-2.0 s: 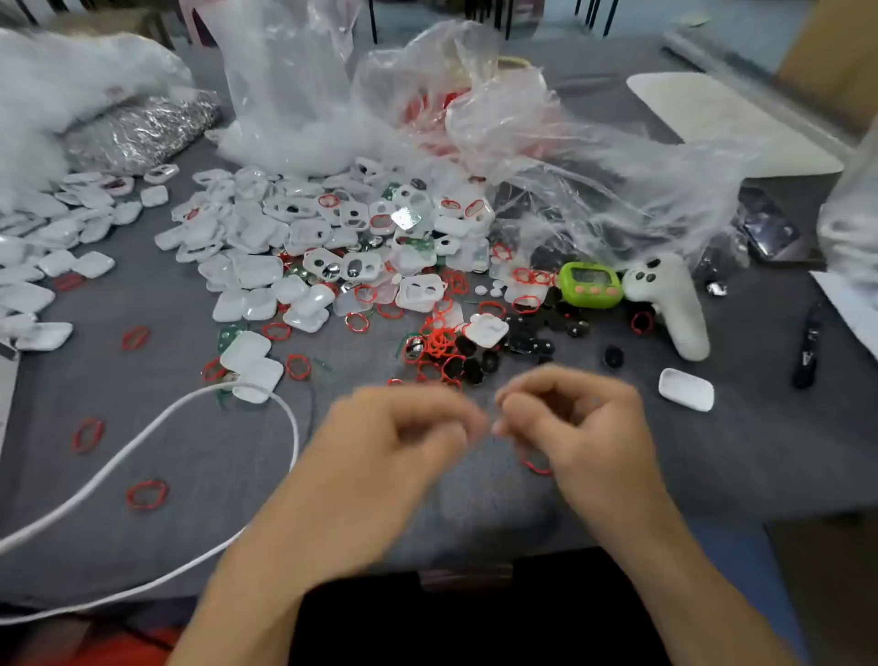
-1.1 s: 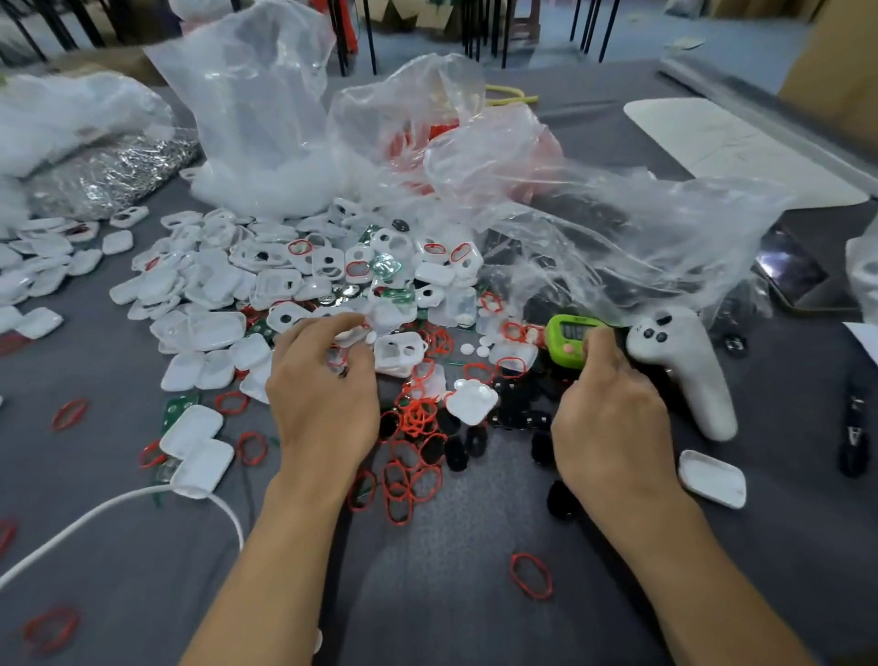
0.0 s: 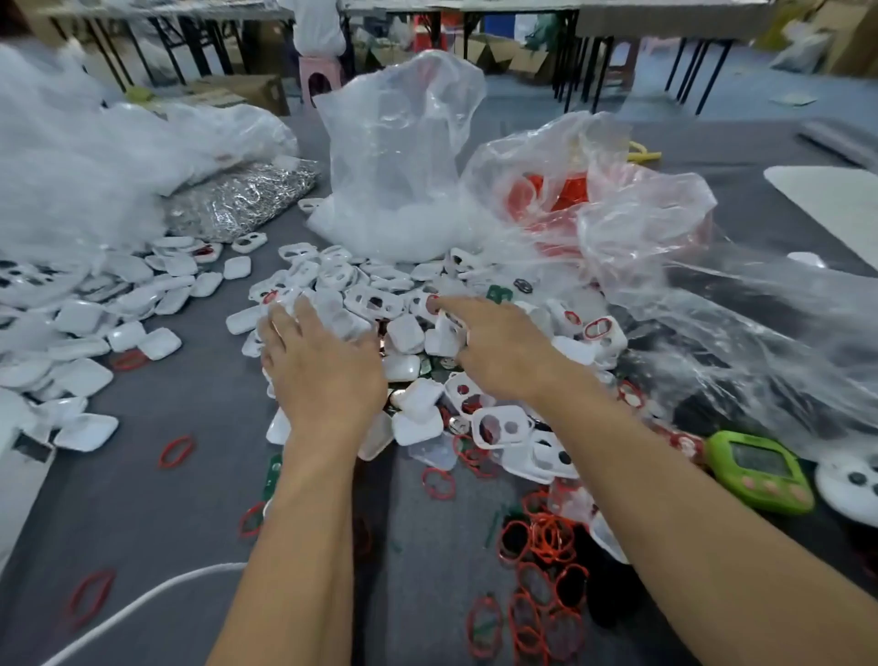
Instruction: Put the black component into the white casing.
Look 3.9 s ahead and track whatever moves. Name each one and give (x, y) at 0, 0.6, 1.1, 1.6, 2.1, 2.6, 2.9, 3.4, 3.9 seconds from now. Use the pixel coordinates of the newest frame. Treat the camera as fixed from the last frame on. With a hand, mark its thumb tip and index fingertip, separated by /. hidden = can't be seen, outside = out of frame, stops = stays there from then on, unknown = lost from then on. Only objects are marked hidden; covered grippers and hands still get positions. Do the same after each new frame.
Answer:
white plastic casing: hidden hidden (480, 375) (479, 385) (529, 393) (547, 399) (555, 401) (557, 399) (543, 412)
red oval ring: hidden hidden hidden (571, 434) (563, 394) (562, 394) (567, 397) (563, 398) (546, 410)
left hand: (361, 331)/(302, 300) (490, 402)/(514, 339) (490, 397)/(489, 361) (462, 388)/(475, 363) (541, 400)/(544, 390) (565, 416)/(567, 402) (576, 421)/(568, 410) (555, 408)/(565, 375) (541, 421)/(569, 394)
right hand: (472, 345)/(435, 298) (536, 364)/(540, 381) (541, 427)/(553, 429) (552, 424)/(549, 441) (573, 382)/(575, 379) (576, 388)/(577, 395) (581, 387)/(582, 396) (580, 384)/(582, 400) (557, 400)/(566, 416)

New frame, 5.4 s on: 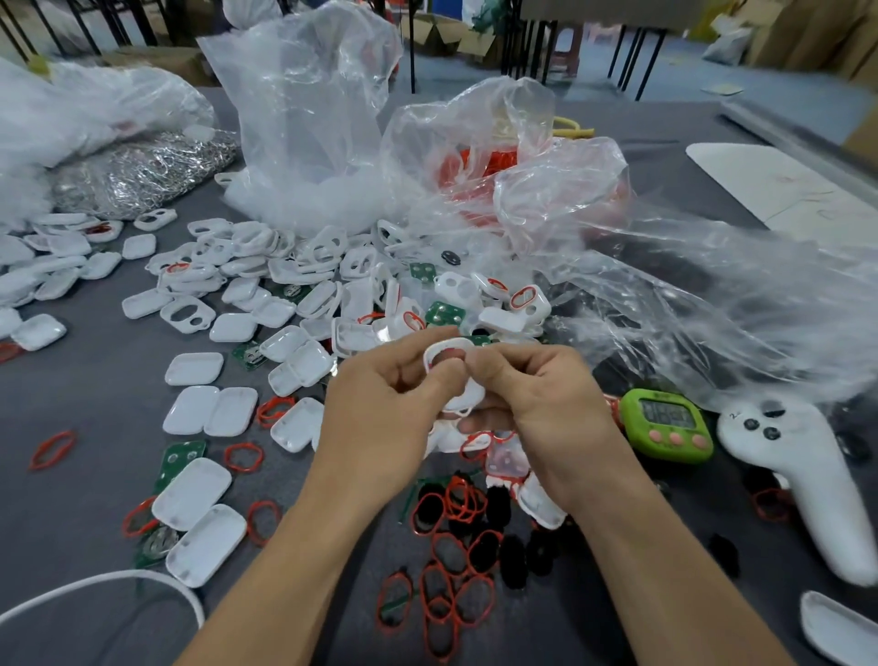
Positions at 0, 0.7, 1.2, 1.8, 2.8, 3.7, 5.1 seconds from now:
white plastic casing: (453, 372) (380, 338) (384, 342) (376, 341) (448, 373) (436, 385) hidden
red oval ring: (450, 358) (375, 326) (381, 328) (374, 327) (448, 358) (433, 380) hidden
black oval component: hidden hidden hidden (440, 506) (488, 374) (487, 386) hidden
left hand: (461, 363)/(474, 338) (383, 331)/(388, 333) (389, 336)/(390, 335) (379, 337)/(382, 335) (451, 357)/(470, 351) (486, 399)/(483, 380) (461, 361)/(488, 410)
right hand: (463, 348)/(447, 363) (509, 370)/(490, 339) (501, 444)/(490, 397) (440, 494)/(429, 497) (487, 392)/(489, 368) (493, 379)/(496, 374) (466, 384)/(459, 377)

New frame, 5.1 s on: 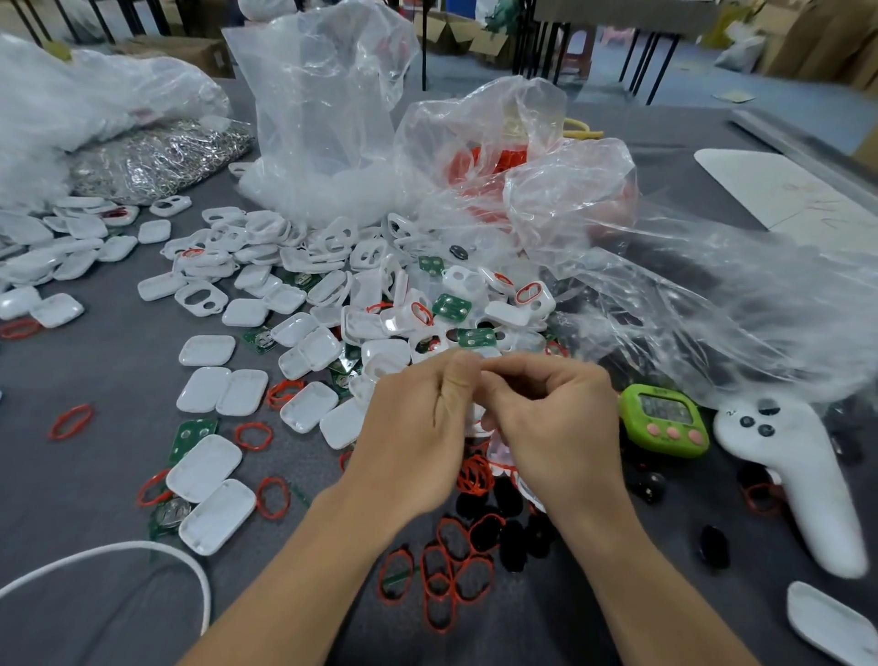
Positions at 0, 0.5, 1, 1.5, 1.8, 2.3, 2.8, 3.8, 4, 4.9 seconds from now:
white plastic casing: hidden (477, 383) (479, 371) (461, 379) (473, 386) (416, 361) (430, 358) (456, 357) (458, 358) (469, 374)
black oval component: hidden (470, 386) (475, 368) (462, 371) (475, 370) (421, 349) (428, 346) (453, 345) (454, 348) (464, 362)
small white button: hidden hidden hidden hidden hidden hidden hidden (484, 362) (479, 365) (479, 381)
left hand: (467, 349)/(490, 398) (470, 399)/(519, 380) (471, 370)/(493, 372) (453, 368)/(489, 355) (469, 369)/(507, 375) (419, 350)/(448, 343) (431, 345)/(461, 338) (427, 313)/(481, 335) (432, 316)/(482, 333) (455, 327)/(497, 341)
right hand: (470, 372)/(464, 363) (474, 374)/(503, 380) (485, 360)/(484, 372) (477, 367)/(467, 380) (486, 367)/(475, 382) (554, 431)/(542, 433) (542, 468)/(545, 465) (482, 368)/(487, 365) (476, 366)/(481, 367) (477, 370)/(478, 369)

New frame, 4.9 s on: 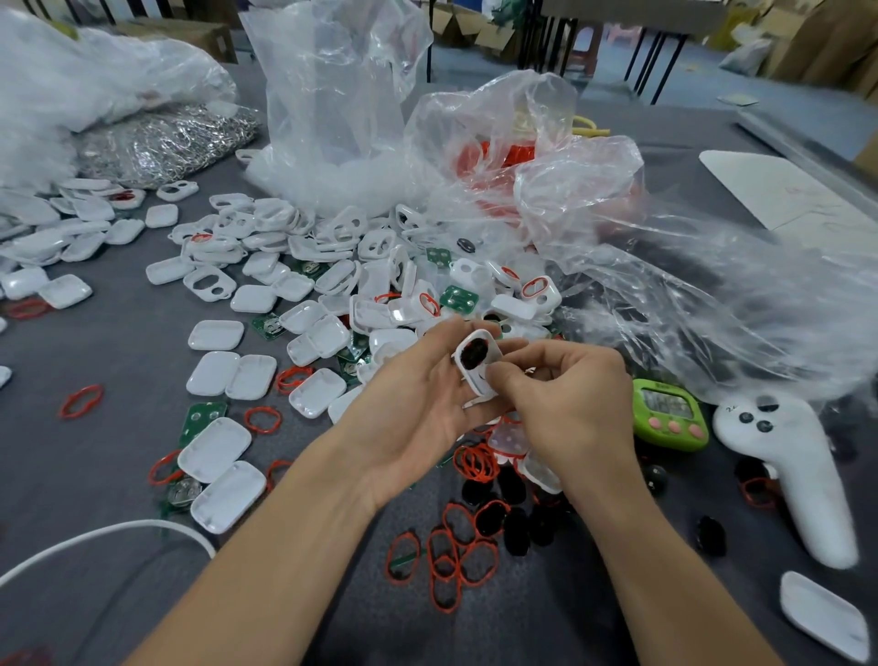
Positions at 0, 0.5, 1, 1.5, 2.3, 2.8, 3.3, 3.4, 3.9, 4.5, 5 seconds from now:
white plastic casing: (479, 364) (478, 373) (475, 379) (472, 370) (503, 355) (501, 354) (495, 350) (493, 350) (492, 350) (492, 375) (490, 370)
black oval component: (473, 353) (469, 365) (469, 369) (466, 361) (503, 346) (500, 346) (494, 343) (493, 342) (492, 340) (493, 359) (489, 361)
left hand: (468, 317)/(507, 333) (473, 324)/(512, 343) (472, 328)/(508, 356) (473, 326)/(512, 347) (501, 363)/(522, 353) (494, 358)/(515, 340) (489, 357)/(506, 350) (487, 356)/(503, 351) (493, 344)/(507, 337) (485, 349)/(520, 351) (492, 363)/(517, 343)
right hand: (486, 361)/(487, 360) (489, 370)/(488, 369) (485, 372)/(489, 384) (478, 363)/(519, 375) (498, 359)/(512, 365) (497, 360)/(514, 370) (494, 357)/(516, 374) (493, 355)/(511, 374) (500, 356)/(511, 379) (499, 350)/(503, 372) (499, 372)/(497, 363)

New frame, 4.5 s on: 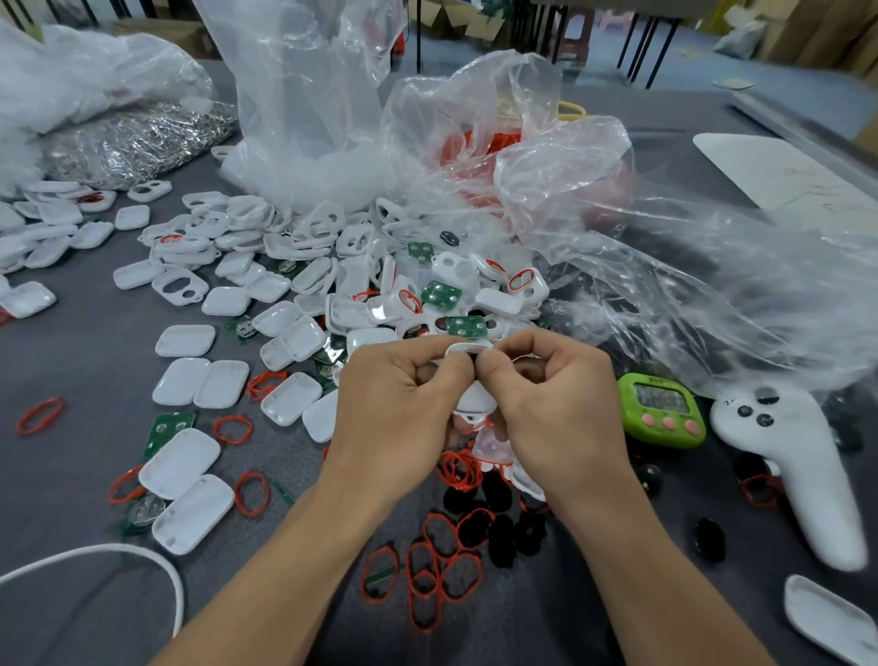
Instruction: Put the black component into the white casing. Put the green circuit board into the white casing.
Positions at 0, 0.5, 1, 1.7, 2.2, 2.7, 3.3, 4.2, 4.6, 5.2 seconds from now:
white plastic casing: (471, 375) (468, 369) (468, 369) (466, 360) (399, 313) (444, 338) (444, 333) (454, 342) (470, 367) (458, 342)
black oval component: (471, 357) (467, 360) (468, 355) (463, 346) (395, 301) (438, 326) (441, 320) (450, 330) stops
translucent plastic insert: hidden hidden hidden hidden hidden (445, 338) (442, 327) (454, 341) (469, 361) (530, 337)
left hand: (463, 347)/(499, 348) (470, 362)/(496, 340) (443, 341)/(492, 349) (454, 326)/(493, 338) (378, 292)/(426, 282) (427, 318)/(463, 310) (440, 311)/(472, 301) (451, 322)/(477, 306) (465, 350)/(495, 327) (445, 329)/(479, 306)
right hand: (478, 347)/(482, 372) (478, 371)/(475, 362) (480, 371)/(477, 357) (485, 343)/(492, 361) (503, 349)/(511, 335) (482, 286)/(478, 275) (464, 336)/(460, 339) (475, 338)/(477, 317) (465, 336)/(464, 333) (543, 315)/(541, 321)

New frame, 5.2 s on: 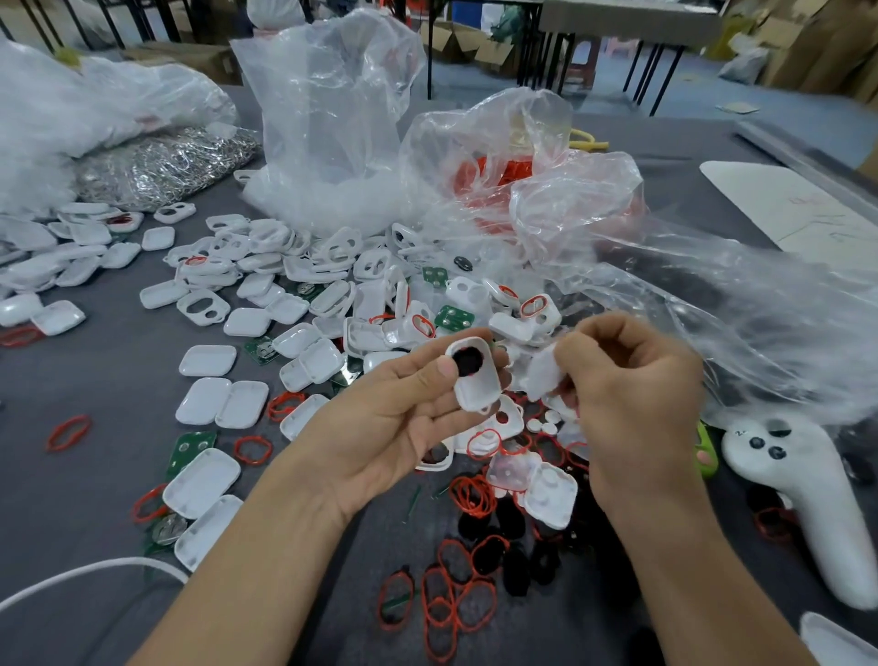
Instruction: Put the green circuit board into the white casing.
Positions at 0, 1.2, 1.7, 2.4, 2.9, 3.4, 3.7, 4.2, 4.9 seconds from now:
white plastic casing: (473, 373) (482, 385) (489, 378) (465, 375) (458, 343) (420, 326) (418, 326) (458, 364) (445, 354)
black oval component: (466, 361) (480, 384) (482, 371) (462, 362) (451, 334) (415, 316) (414, 317) (454, 351) (440, 343)
translucent plastic insert: (543, 371) (482, 384) (488, 375) (465, 372) (457, 342) (419, 325) (418, 324) (456, 361) (443, 352)
green circuit board: (480, 350) (480, 350) (480, 350) (480, 350) (480, 350) (480, 350) (469, 334) (511, 416) (501, 465)
left hand: (461, 361)/(493, 338) (486, 429)/(489, 359) (486, 400)/(499, 344) (466, 375)/(475, 349) (450, 348)/(479, 317) (404, 324)/(437, 291) (403, 322)/(436, 295) (449, 362)/(476, 330) (436, 354)/(464, 320)
right hand: (557, 350)/(554, 355) (478, 362)/(505, 377) (487, 355)/(511, 367) (474, 380)/(481, 387) (550, 316)/(526, 356) (498, 346)/(486, 336) (484, 325)/(476, 342) (504, 350)/(508, 345) (502, 460)/(496, 440)

